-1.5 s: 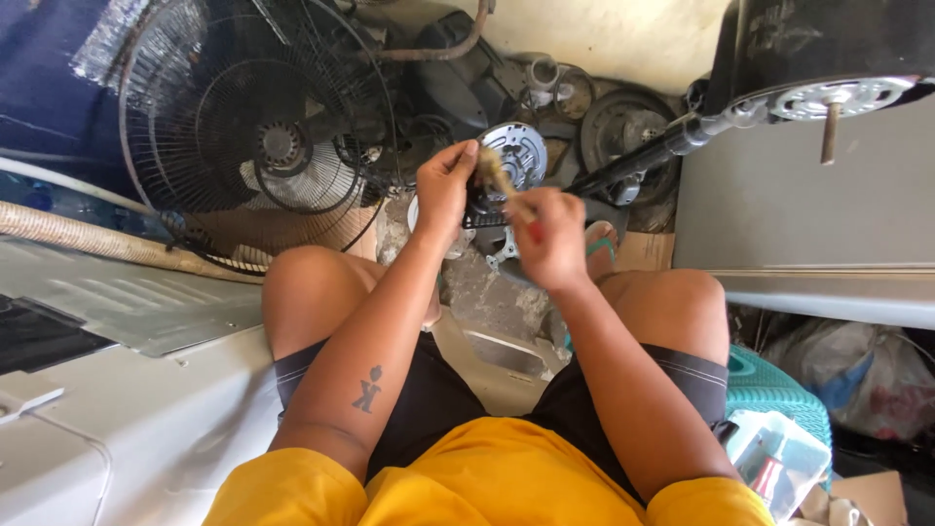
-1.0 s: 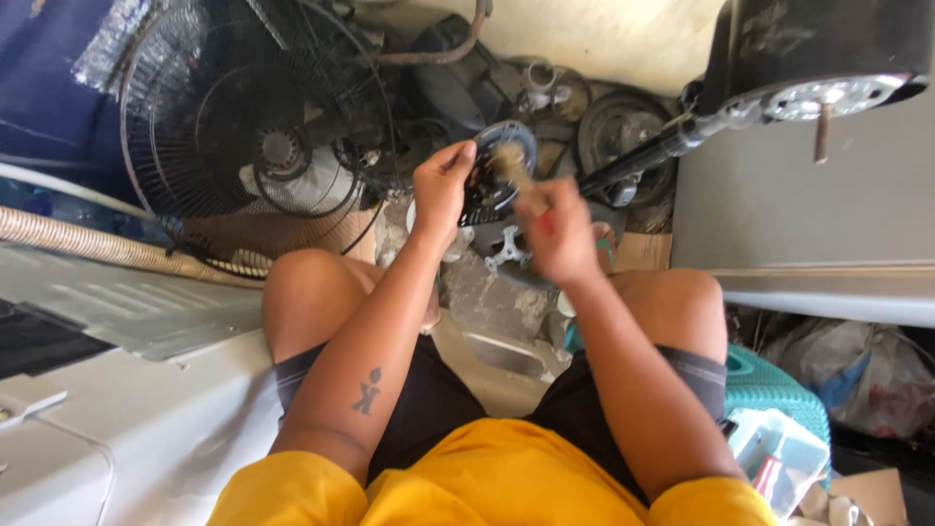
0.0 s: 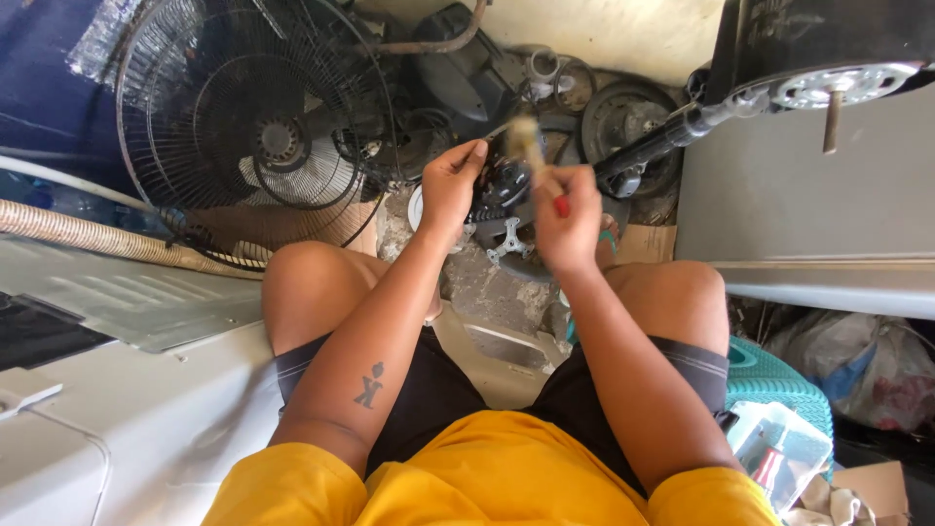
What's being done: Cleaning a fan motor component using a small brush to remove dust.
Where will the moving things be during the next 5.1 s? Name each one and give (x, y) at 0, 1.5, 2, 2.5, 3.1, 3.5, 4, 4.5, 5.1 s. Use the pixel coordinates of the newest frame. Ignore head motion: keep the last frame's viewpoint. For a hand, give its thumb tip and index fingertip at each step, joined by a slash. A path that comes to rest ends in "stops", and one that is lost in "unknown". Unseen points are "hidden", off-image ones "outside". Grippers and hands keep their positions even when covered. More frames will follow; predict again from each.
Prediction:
small brush with red-tipped wooden handle: (541, 168) (530, 181) (542, 176) (540, 179) (502, 206) (517, 191) (560, 161) (515, 187) (507, 198)
left hand: (482, 144)/(481, 139) (475, 142)/(482, 145) (477, 137)/(481, 139) (476, 140)/(480, 141) (465, 135)/(471, 137) stops
right hand: (537, 185)/(546, 178) (535, 192)/(541, 184) (540, 189)/(552, 177) (542, 183)/(553, 183) (501, 222)/(510, 208) (524, 208)/(529, 202) (564, 181)/(571, 174) (528, 211)/(525, 196) (506, 212)/(514, 203)

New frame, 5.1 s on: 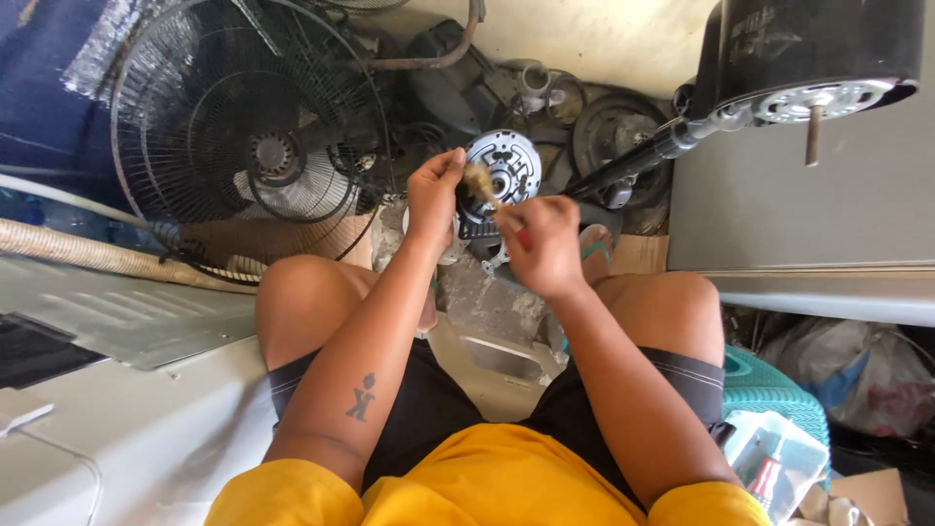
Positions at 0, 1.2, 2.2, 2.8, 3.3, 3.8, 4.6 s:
round dark metal motor cover plate: (498, 178) (497, 179) (495, 178) (490, 186) (484, 180) (463, 162) (471, 168)
small brush with red-tipped wooden handle: (500, 209) (529, 182) (506, 196) (539, 181) (536, 183) (507, 213) (537, 187)
left hand: (459, 150)/(466, 154) (478, 155)/(477, 150) (460, 151)/(461, 147) (456, 149)/(459, 148) (441, 145)/(444, 144) (415, 144)/(422, 144) (428, 143)/(431, 141)
right hand: (499, 222)/(506, 214) (532, 193)/(542, 195) (505, 212)/(517, 205) (517, 203)/(538, 194) (523, 200)/(536, 186) (510, 220)/(509, 211) (547, 191)/(541, 191)

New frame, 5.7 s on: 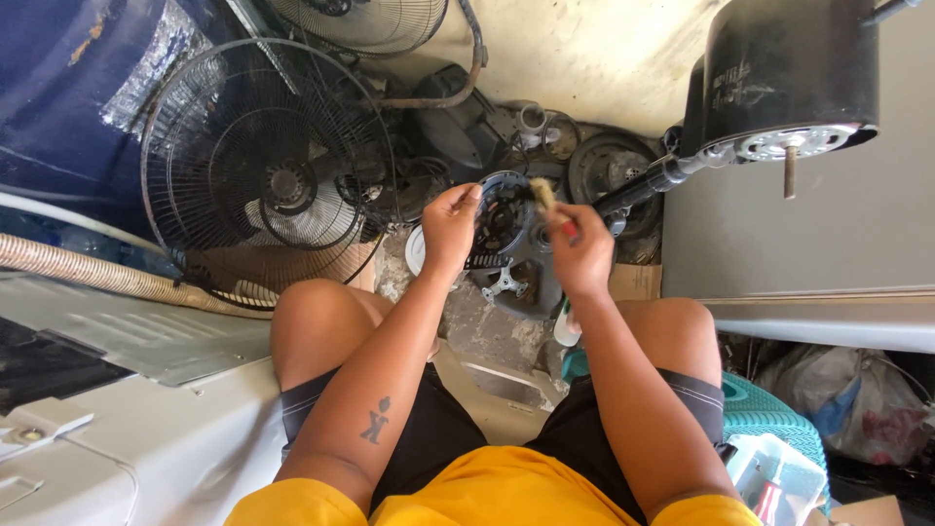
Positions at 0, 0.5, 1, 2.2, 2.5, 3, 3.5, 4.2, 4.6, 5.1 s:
round dark metal motor cover plate: (501, 216) (502, 216) (501, 224) (503, 224) (503, 218) (494, 206) (471, 192) (471, 184) (472, 184) (472, 196)
small brush with red-tipped wooden handle: (555, 210) (520, 232) (551, 211) (540, 210) (552, 205) (491, 243) (530, 221) (514, 238) (478, 256) (505, 255)
left hand: (475, 187)/(475, 183) (480, 191)/(482, 187) (488, 194)/(488, 190) (483, 190)/(485, 186) (466, 187)/(468, 184) (459, 182)/(456, 180) (424, 173)/(431, 172) stops
right hand: (554, 221)/(556, 210) (515, 234)/(517, 225) (553, 221)/(555, 208) (537, 223)/(535, 219) (547, 218)/(547, 207) (492, 267)/(484, 256) (532, 228)/(526, 222) (517, 251)/(507, 255) (513, 246)/(508, 240) (487, 260)/(493, 260)

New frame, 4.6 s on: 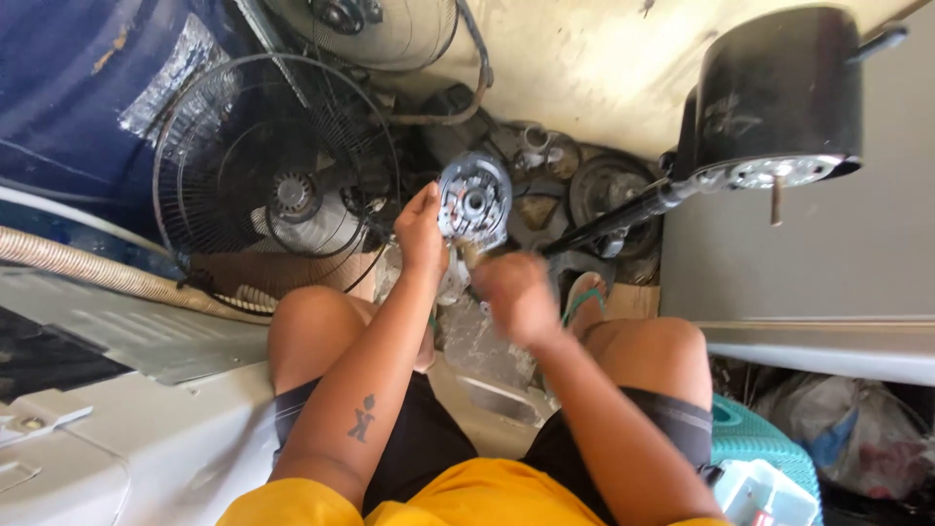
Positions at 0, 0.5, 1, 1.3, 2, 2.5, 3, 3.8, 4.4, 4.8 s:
round dark metal motor cover plate: (473, 200) (473, 212) (490, 217) (507, 228) (492, 175) (498, 190) (498, 193) (505, 195) stops
small brush with red-tipped wooden handle: (476, 270) (503, 270) (559, 259) (559, 255) (557, 266) (569, 262) (521, 244) (544, 234) (555, 232) (547, 243)
left hand: (430, 188)/(433, 185) (429, 185)/(432, 185) (447, 183)/(455, 190) (462, 189)/(466, 197) (480, 203)/(476, 195) (484, 212)/(482, 203) (483, 215)/(485, 211) (489, 218)/(492, 215) (485, 212)/(487, 214) (487, 210)/(489, 209)
right hand: (510, 262)/(506, 255) (485, 275)/(491, 275) (571, 228)/(561, 237) (549, 233)/(548, 229) (577, 223)/(561, 230) (584, 229)/(568, 242) (519, 243)/(513, 247) (538, 240)/(533, 238) (561, 234)/(551, 234) (550, 234)/(552, 233)

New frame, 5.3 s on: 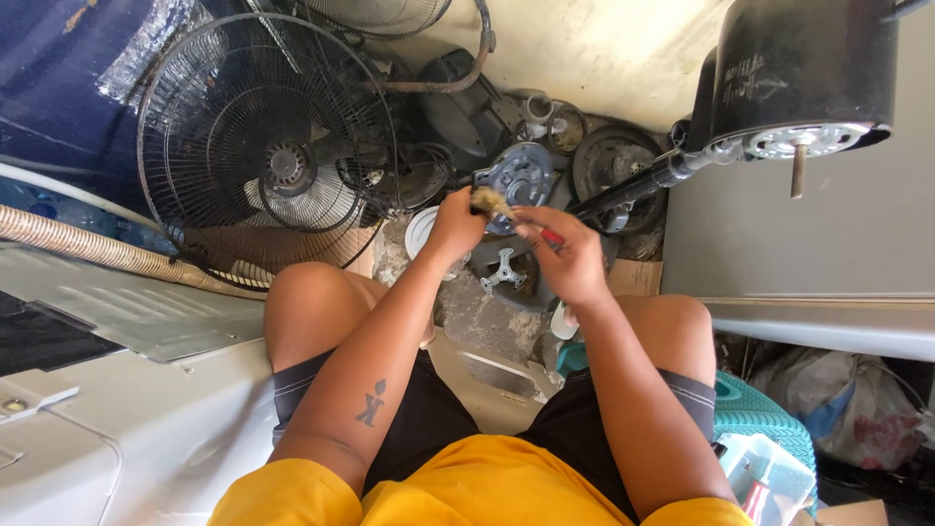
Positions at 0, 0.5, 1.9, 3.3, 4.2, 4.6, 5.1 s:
round dark metal motor cover plate: (516, 181) (528, 192) (492, 200) (502, 200) (515, 169) (507, 171) (508, 162)
small brush with red-tipped wooden handle: (519, 219) (543, 209) (560, 210) (525, 223) (610, 196) (560, 234) (603, 201)
left hand: (495, 211)/(494, 200) (506, 217)/(504, 203) (471, 226)/(493, 201) (477, 225)/(492, 221) (488, 195)/(492, 183) (484, 188)/(484, 180) (487, 178)/(483, 172)
right hand: (512, 229)/(514, 216) (553, 212)/(549, 209) (565, 216)/(564, 211) (520, 231)/(521, 226) (631, 188)/(626, 195) (567, 204)/(568, 205) (611, 194)/(601, 195)

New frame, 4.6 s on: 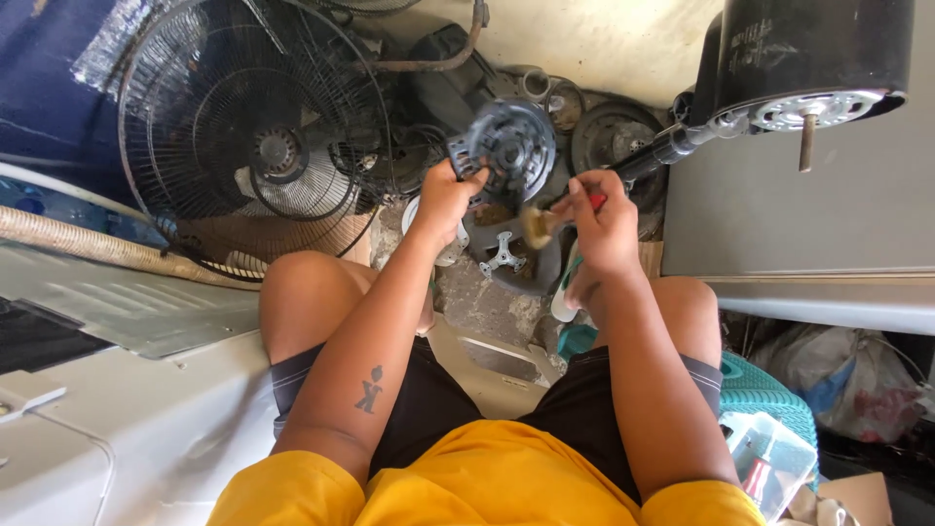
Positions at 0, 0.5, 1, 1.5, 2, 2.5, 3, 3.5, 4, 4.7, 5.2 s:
round dark metal motor cover plate: (507, 150) (508, 141) (516, 137) (501, 186) (473, 177) (458, 171) (484, 187) (489, 184) (495, 188) (507, 200) (491, 191)
small brush with red-tipped wooden handle: (562, 215) (607, 179) (581, 247) (500, 237) (485, 253) (583, 221) (555, 202) (502, 229) (523, 205) (536, 208) (514, 211)
left hand: (483, 168)/(484, 161) (486, 158)/(482, 152) (487, 159)/(482, 147) (482, 146)/(500, 138) (418, 133)/(492, 131) (416, 146)/(468, 93) (453, 152)/(497, 123) (466, 154)/(496, 132) (476, 152)/(510, 157) (485, 152)/(522, 175) (464, 142)/(518, 166)
right hand: (569, 184)/(571, 185) (615, 172)/(604, 173) (605, 176)/(586, 183) (497, 235)/(510, 249) (494, 247)/(491, 250) (577, 192)/(588, 168) (549, 188)/(563, 191) (487, 226)/(501, 233) (542, 209)/(554, 221) (571, 181)/(579, 196) (557, 187)/(564, 203)

